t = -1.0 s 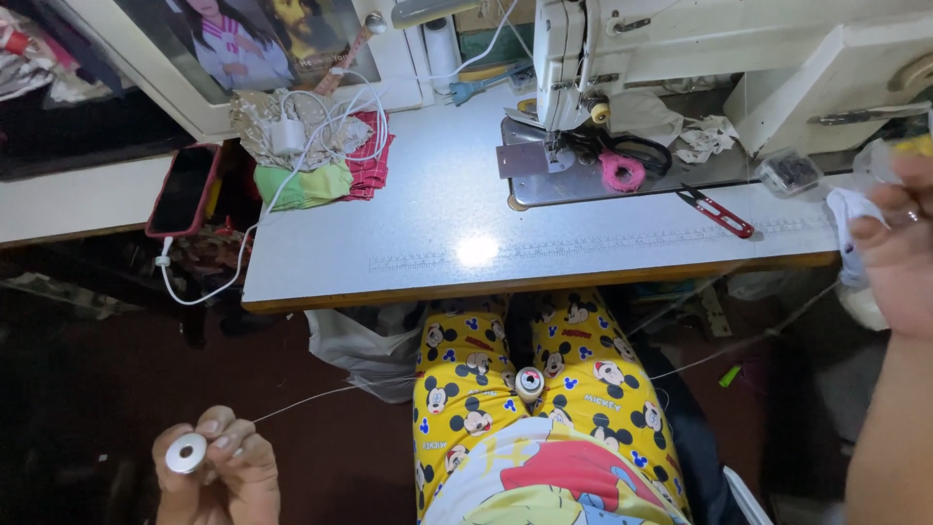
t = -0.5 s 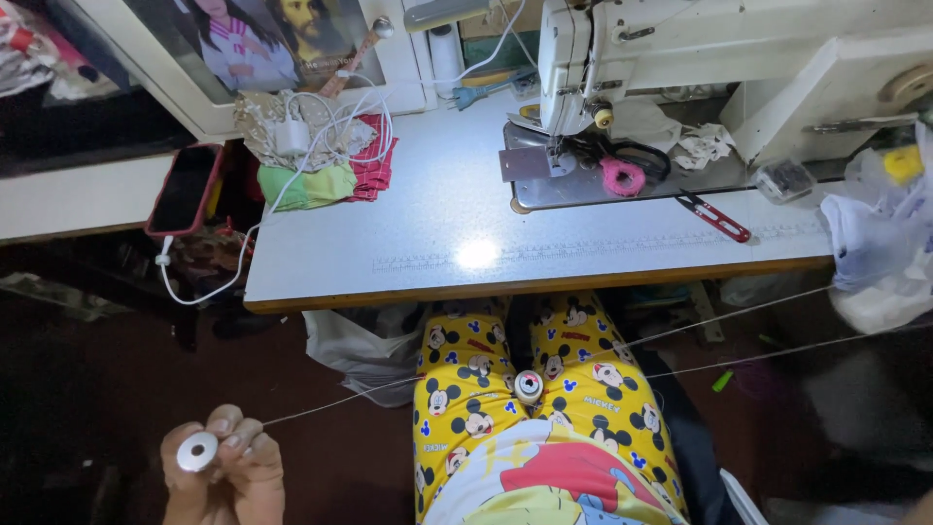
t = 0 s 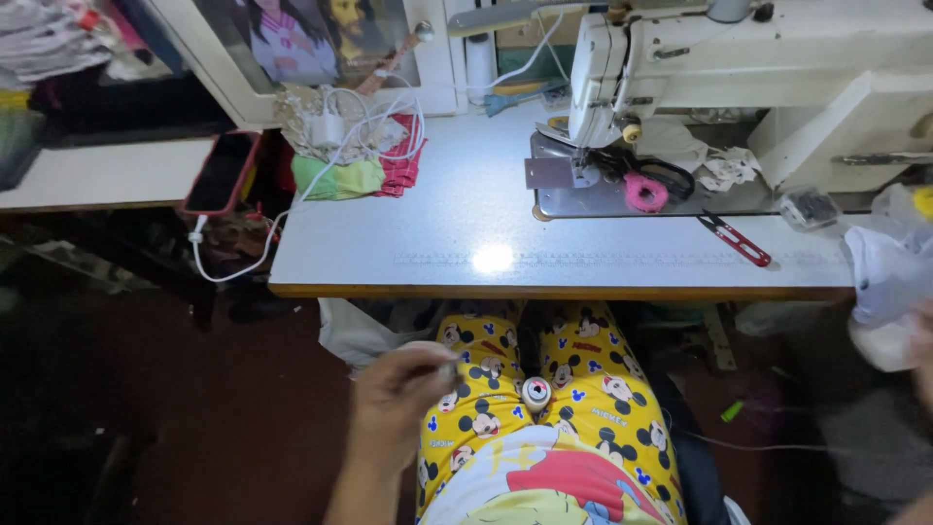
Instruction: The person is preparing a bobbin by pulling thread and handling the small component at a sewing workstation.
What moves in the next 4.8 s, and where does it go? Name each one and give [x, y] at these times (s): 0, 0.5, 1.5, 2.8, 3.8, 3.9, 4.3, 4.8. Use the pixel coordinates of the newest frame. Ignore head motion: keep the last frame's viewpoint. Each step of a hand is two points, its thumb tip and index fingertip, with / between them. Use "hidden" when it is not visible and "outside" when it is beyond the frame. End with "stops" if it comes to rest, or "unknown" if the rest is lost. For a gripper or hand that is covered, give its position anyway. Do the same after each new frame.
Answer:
small silver bobbin: [445, 365] [547, 363] [570, 408] [586, 423] [583, 423] [586, 430] [581, 425] [573, 416]
left hand: [437, 382]/[433, 362] [546, 372]/[546, 358] [565, 419]/[572, 406] [579, 430]/[583, 419] [576, 432]/[579, 422] [583, 440]/[582, 429] [582, 436]/[581, 424] [576, 422]/[572, 414]

